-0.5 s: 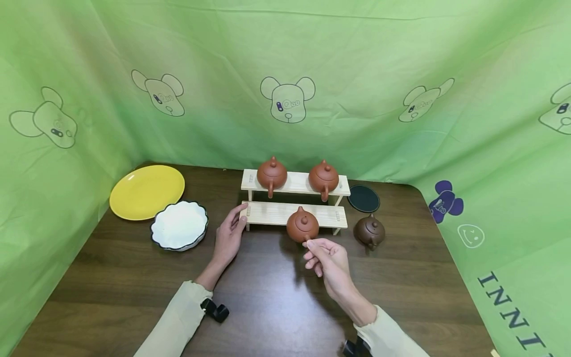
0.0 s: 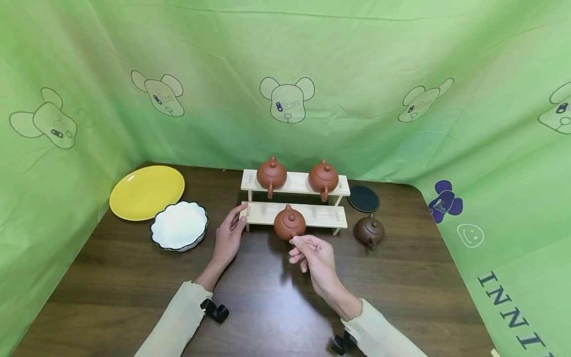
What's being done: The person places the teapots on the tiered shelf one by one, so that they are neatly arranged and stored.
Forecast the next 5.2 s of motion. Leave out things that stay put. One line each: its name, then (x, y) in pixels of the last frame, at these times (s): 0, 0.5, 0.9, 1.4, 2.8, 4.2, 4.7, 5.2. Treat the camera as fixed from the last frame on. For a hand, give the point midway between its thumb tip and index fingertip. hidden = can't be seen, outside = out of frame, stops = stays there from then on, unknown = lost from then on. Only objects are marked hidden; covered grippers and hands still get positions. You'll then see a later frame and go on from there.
reddish-brown clay teapot: (290, 224) (281, 220) (279, 215) (276, 209) stops
right hand: (295, 241) (284, 237) (279, 232) (276, 224) (287, 223) (333, 237) (354, 238) (377, 240)

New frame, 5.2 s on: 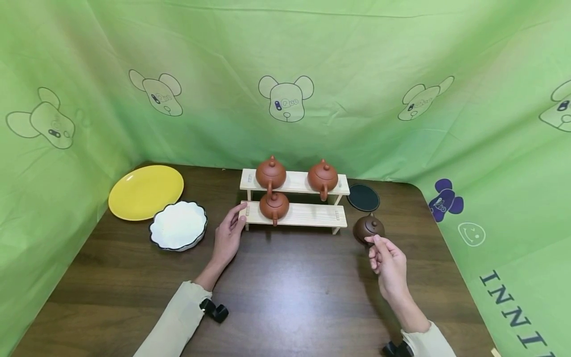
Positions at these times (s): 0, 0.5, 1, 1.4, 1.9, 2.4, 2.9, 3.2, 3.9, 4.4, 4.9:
dark brown clay teapot: (368, 230) (368, 230) (368, 230) (368, 230) (369, 230) (369, 230) (369, 230) (371, 231) (372, 227) (357, 227) (339, 226)
right hand: (377, 240) (388, 242) (387, 244) (383, 246) (374, 243) (373, 241) (376, 241) (377, 242) (376, 244) (363, 247) (344, 246)

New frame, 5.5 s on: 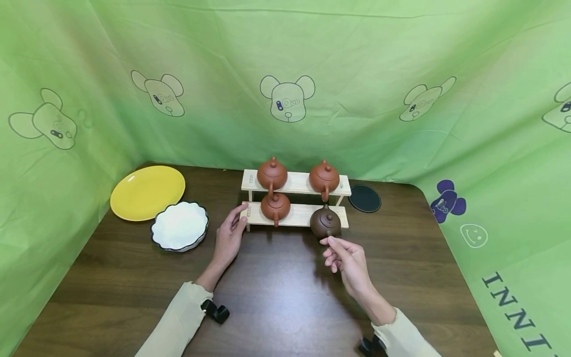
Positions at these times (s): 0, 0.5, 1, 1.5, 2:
dark brown clay teapot: (326, 223) (321, 219) (318, 211) (315, 207) (316, 207)
right hand: (328, 242) (322, 237) (318, 227) (316, 222) (316, 222)

